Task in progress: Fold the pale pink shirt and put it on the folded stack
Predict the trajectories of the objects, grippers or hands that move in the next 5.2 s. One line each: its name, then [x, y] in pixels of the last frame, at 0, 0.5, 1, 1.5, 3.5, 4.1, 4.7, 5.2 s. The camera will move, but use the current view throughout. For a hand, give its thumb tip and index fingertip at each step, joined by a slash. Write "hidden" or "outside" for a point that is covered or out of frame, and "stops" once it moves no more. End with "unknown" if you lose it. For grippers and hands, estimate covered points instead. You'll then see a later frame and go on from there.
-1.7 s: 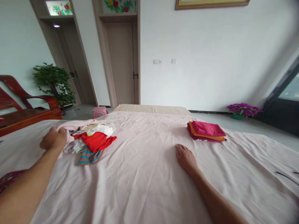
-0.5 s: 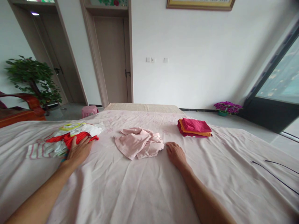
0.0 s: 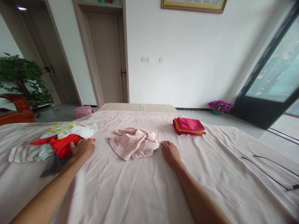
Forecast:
pale pink shirt with butterfly print: [134, 143] [135, 143] [136, 145] [138, 150] [134, 121] [132, 145] [131, 151] [131, 142]
right hand: [164, 147]/[161, 144] [162, 146]/[160, 144] [162, 151]/[158, 149] [171, 143]/[166, 145] [165, 109]/[164, 109] [170, 142]/[170, 143] [148, 126]/[150, 128] [153, 117]/[154, 117]

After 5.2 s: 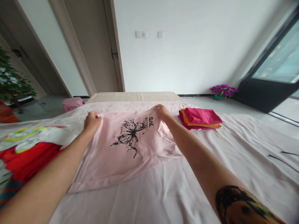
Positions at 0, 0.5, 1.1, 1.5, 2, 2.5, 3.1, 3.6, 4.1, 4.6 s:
pale pink shirt with butterfly print: [128, 142] [131, 144] stops
left hand: [103, 118]/[99, 114] [111, 148]/[109, 139] [104, 155]/[104, 145] [103, 154]/[101, 144] stops
right hand: [155, 110]/[156, 109] [162, 137]/[162, 135] [183, 150]/[180, 154] [174, 138]/[177, 137] [186, 132]/[184, 132] [154, 120]/[152, 116] [148, 122]/[149, 121] [146, 126]/[146, 122] [142, 125]/[145, 123] [154, 108]/[155, 109]

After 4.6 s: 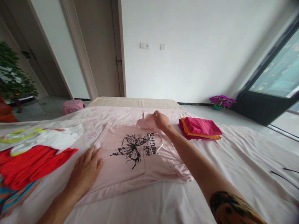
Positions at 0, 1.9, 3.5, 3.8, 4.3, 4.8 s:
pale pink shirt with butterfly print: [131, 153] [131, 153] [131, 154] [130, 154] [131, 159] [129, 162]
left hand: [100, 159]/[100, 149] [113, 126]/[109, 128] [97, 161]/[101, 149] [89, 170]/[93, 155] [63, 178]/[74, 172] outside/[67, 201]
right hand: [155, 115]/[155, 116] [160, 151]/[157, 141] [174, 155]/[171, 144] [184, 163]/[181, 152] [191, 161]/[185, 155] [182, 178]/[183, 183]

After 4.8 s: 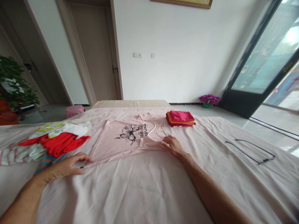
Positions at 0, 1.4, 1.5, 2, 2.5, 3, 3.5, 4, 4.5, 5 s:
left hand: [85, 170]/[90, 161] [110, 154]/[112, 147] [111, 154]/[115, 150] [119, 152]/[122, 150] [145, 139]/[149, 138] [134, 140]/[135, 138] [111, 134]/[113, 133] [128, 149]/[129, 139] [112, 148]/[113, 139] [99, 150]/[101, 142]
right hand: [161, 142]/[164, 148] [157, 142]/[155, 136] [159, 146]/[154, 142] [153, 149]/[155, 152] [152, 149]/[156, 153] [152, 148]/[155, 152] [152, 148]/[156, 152] [154, 144]/[156, 149] [167, 143]/[165, 136] [168, 142]/[167, 136]

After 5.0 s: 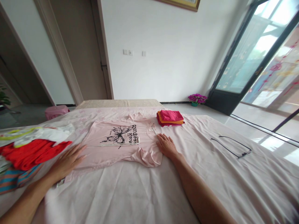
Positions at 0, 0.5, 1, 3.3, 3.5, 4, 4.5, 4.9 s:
pale pink shirt with butterfly print: [118, 139] [118, 139] [118, 139] [119, 135] stops
left hand: [83, 157]/[86, 146] [78, 154]/[77, 154] [71, 181]/[81, 169] [92, 138]/[91, 133] [114, 131]/[115, 129] [135, 125]/[134, 125] [131, 125]/[130, 124] [138, 140]/[140, 134]
right hand: [158, 142]/[157, 136] [159, 142]/[157, 139] [149, 151]/[157, 157] [155, 143]/[153, 134] [159, 146]/[154, 135] [159, 145]/[157, 140] [158, 138]/[159, 142] [158, 140]/[158, 142]

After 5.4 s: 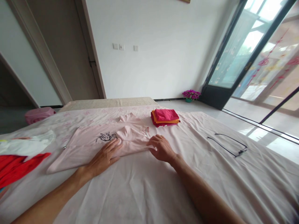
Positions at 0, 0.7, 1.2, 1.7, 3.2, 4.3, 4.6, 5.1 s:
pale pink shirt with butterfly print: [108, 140] [107, 146] [107, 151] [108, 150] stops
left hand: [118, 157]/[123, 145] [47, 185]/[69, 170] [94, 168]/[107, 161] [130, 161]/[134, 151] [131, 160]/[133, 150] [129, 161]/[128, 147] [110, 168]/[113, 152] [84, 166]/[82, 153]
right hand: [150, 149]/[148, 147] [158, 151]/[152, 152] [151, 139]/[149, 142] [142, 139]/[143, 140] [142, 136]/[136, 129] [141, 147]/[141, 137] stops

